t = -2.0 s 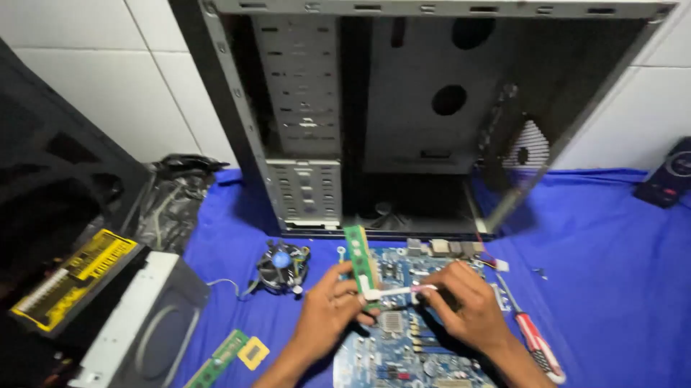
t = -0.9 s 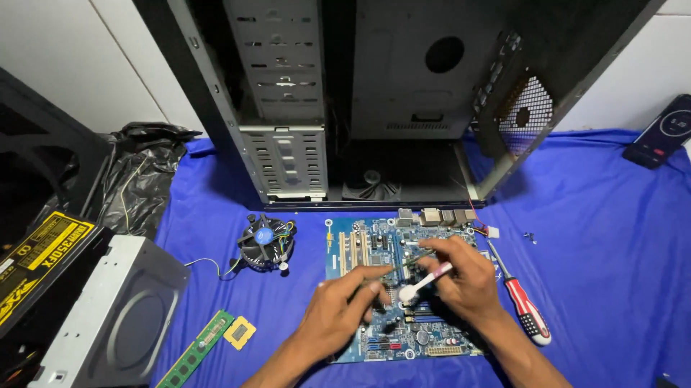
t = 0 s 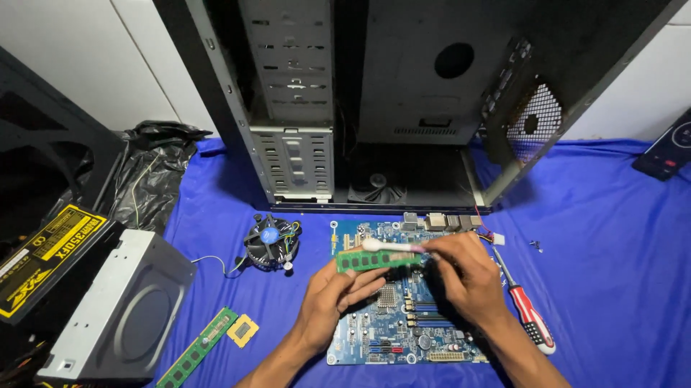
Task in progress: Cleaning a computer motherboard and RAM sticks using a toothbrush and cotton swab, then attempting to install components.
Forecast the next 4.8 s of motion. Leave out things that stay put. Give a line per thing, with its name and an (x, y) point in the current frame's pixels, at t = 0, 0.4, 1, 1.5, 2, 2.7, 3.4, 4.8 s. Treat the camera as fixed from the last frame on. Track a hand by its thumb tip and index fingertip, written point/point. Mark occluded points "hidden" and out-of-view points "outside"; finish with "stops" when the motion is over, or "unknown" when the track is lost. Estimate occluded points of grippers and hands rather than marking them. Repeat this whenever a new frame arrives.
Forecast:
white and pink toothbrush: (409, 248) (419, 264) (441, 244) (452, 279) (412, 267) (448, 235) (425, 250) (432, 230)
green RAM stick: (378, 259) (373, 282) (373, 307) (407, 289) (371, 241) (375, 250) (399, 289) (332, 242)
left hand: (353, 271)/(369, 246) (350, 263)/(370, 264) (367, 277)/(380, 277) (390, 302)/(398, 270) (368, 282)/(353, 229) (371, 282)/(368, 265) (404, 325)/(395, 284) (315, 251)/(321, 230)
right hand: (429, 260)/(423, 251) (435, 267)/(434, 257) (452, 243)/(448, 242) (425, 266)/(430, 273) (425, 263)/(423, 260) (462, 236)/(456, 238) (432, 251)/(427, 254) (449, 239)/(447, 236)

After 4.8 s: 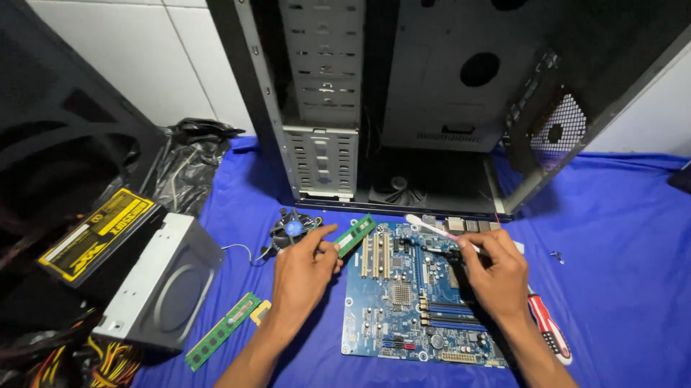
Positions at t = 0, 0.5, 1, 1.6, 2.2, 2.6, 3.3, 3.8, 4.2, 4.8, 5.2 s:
white and pink toothbrush: (446, 234) (444, 241) (438, 243) (451, 233) (423, 215) (413, 246) (439, 274) (417, 252) (422, 241) (431, 236) (404, 260)
green RAM stick: (348, 239) (362, 263) (354, 234) stops
green RAM stick: (222, 331) (222, 331) (238, 316) (365, 254) (376, 230) (383, 234) (389, 260) (375, 260) (381, 265) (368, 253) (361, 241)
left hand: (331, 247)/(338, 227) (339, 283)/(341, 279) (240, 333)/(223, 321) (366, 241)/(373, 231) (371, 262)/(381, 237) (378, 268)/(391, 252) (369, 259)/(382, 263) (375, 267)/(371, 285) (381, 271)/(368, 290) (361, 251)/(374, 260) (343, 245)/(373, 243)
right hand: (462, 243)/(460, 240) (458, 248)/(456, 247) (452, 250)/(451, 247) (464, 240)/(463, 236) (441, 222)/(431, 215) (433, 253)/(425, 244) (415, 272)/(418, 273) (429, 254)/(420, 252) (432, 248)/(427, 247) (440, 246)/(436, 237) (424, 265)/(414, 254)

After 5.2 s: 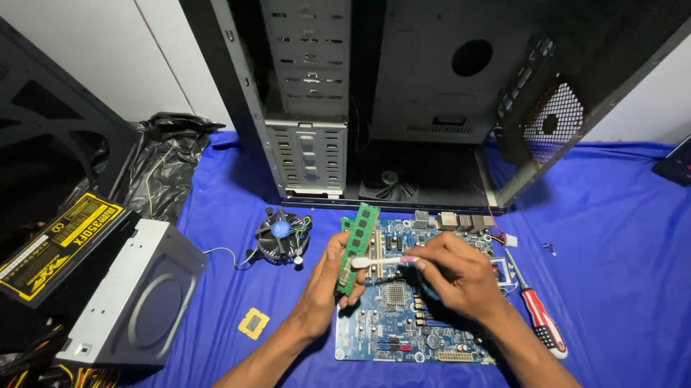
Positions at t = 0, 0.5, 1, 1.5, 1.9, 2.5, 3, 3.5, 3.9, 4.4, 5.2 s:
white and pink toothbrush: (399, 260) (441, 213) (415, 235) (426, 223) (453, 205) (443, 213) (446, 219) (432, 229) (404, 247) (402, 252) (392, 268)
green RAM stick: (357, 249) (367, 252) (366, 232) (365, 241) (350, 225) (343, 246) (347, 232) stops
square gold CPU chip: (254, 323) (254, 323) (254, 323) (254, 323) (254, 323) (254, 323) (288, 297) (326, 268) (361, 242) (346, 254) (356, 261)
left hand: (336, 248)/(367, 244) (348, 253)/(375, 243) (355, 258)/(357, 217) (357, 264)/(354, 229) (328, 249)/(344, 224) (348, 267)/(336, 255) (274, 303)/(263, 290) (284, 308)/(265, 304) (356, 259)/(366, 226) (355, 271)/(338, 242) (363, 276)/(347, 249)
right hand: (420, 265)/(410, 253) (461, 224)/(455, 212) (436, 245)/(432, 232) (446, 234)/(443, 224) (474, 214)/(471, 210) (459, 219)/(458, 213) (464, 225)/(462, 216) (448, 235)/(446, 225) (423, 257)/(418, 238) (421, 259)/(414, 249) (414, 270)/(405, 265)

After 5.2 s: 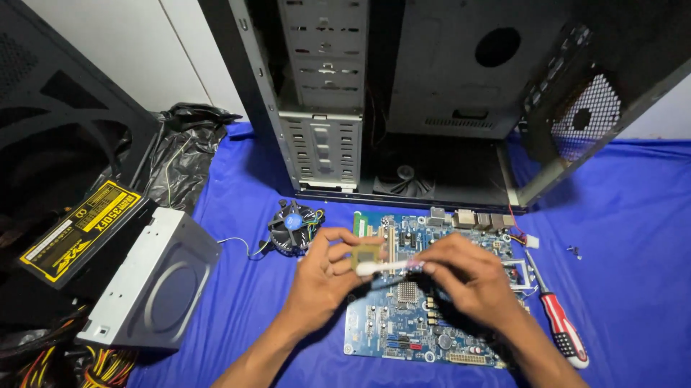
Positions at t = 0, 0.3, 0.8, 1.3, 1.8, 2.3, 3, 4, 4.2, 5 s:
white and pink toothbrush: (405, 264) (401, 264) (399, 260) (403, 260) (419, 247) (411, 252) (410, 251) (413, 257) (413, 262) (410, 262)
square gold CPU chip: (367, 257) (367, 258) (375, 265) (372, 260) (364, 253) (366, 250) (370, 256) (375, 260) (378, 262) (384, 269)
left hand: (374, 272)/(359, 243) (374, 279)/(362, 246) (379, 282)/(370, 252) (375, 280)/(367, 250) (367, 268)/(355, 240) (366, 269)/(355, 238) (371, 274)/(362, 246) (382, 276)/(375, 249) (376, 279)/(377, 253) (385, 286)/(381, 259)
right hand: (427, 268)/(418, 262) (426, 267)/(415, 260) (423, 265)/(412, 254) (428, 266)/(418, 258) (440, 250)/(431, 243) (433, 256)/(422, 247) (431, 254)/(420, 248) (431, 259)/(425, 251) (432, 262)/(425, 254) (429, 262)/(424, 258)

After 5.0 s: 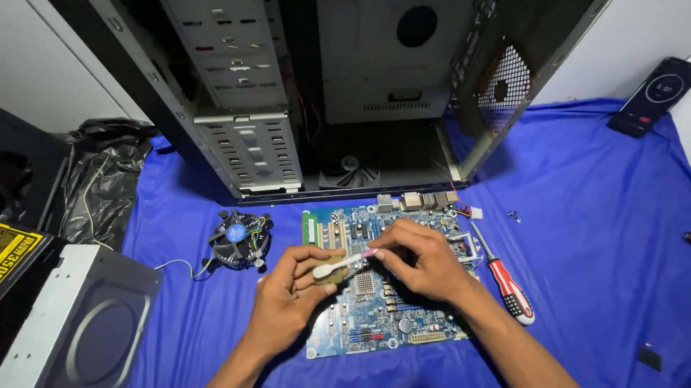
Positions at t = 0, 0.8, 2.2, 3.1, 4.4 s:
white and pink toothbrush: (358, 257) (365, 245) (360, 252) (367, 242) (364, 255)
square gold CPU chip: (329, 271) (325, 269) (312, 256) (317, 259) (318, 261)
left hand: (335, 286)/(328, 260) (333, 286)/(325, 253) (321, 276)/(312, 242) (325, 275)/(315, 244) (325, 280)/(323, 247)
right hand: (376, 253)/(372, 250) (382, 242)/(376, 240) (378, 249)/(369, 247) (384, 242)/(379, 236) (380, 252)/(372, 252)

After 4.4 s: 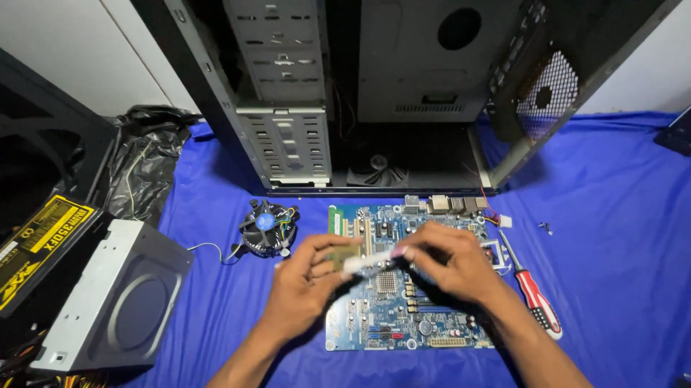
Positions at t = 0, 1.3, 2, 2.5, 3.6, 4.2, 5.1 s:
white and pink toothbrush: (389, 255) (419, 215) (445, 201) (423, 266) (465, 254) (563, 209) (516, 210)
CPU cooler fan with heatsink: (268, 228) (273, 228) (274, 186) (308, 244) (392, 276) (489, 199) (447, 212)
thin white wire: (214, 245) (214, 245) (191, 221) (212, 238) (229, 249) (287, 279) outside
left hand: (351, 276)/(350, 243) (298, 249)/(256, 194) (230, 193)/(286, 170) (283, 265)/(317, 232) (397, 313)/(378, 262) (289, 266)/(297, 246) (170, 150)/(121, 104)
right hand: (406, 254)/(397, 253) (434, 220)/(431, 216) (434, 221)/(436, 205) (406, 252)/(399, 247) (413, 268)/(390, 253) (512, 201)/(491, 188) (468, 210)/(471, 223)

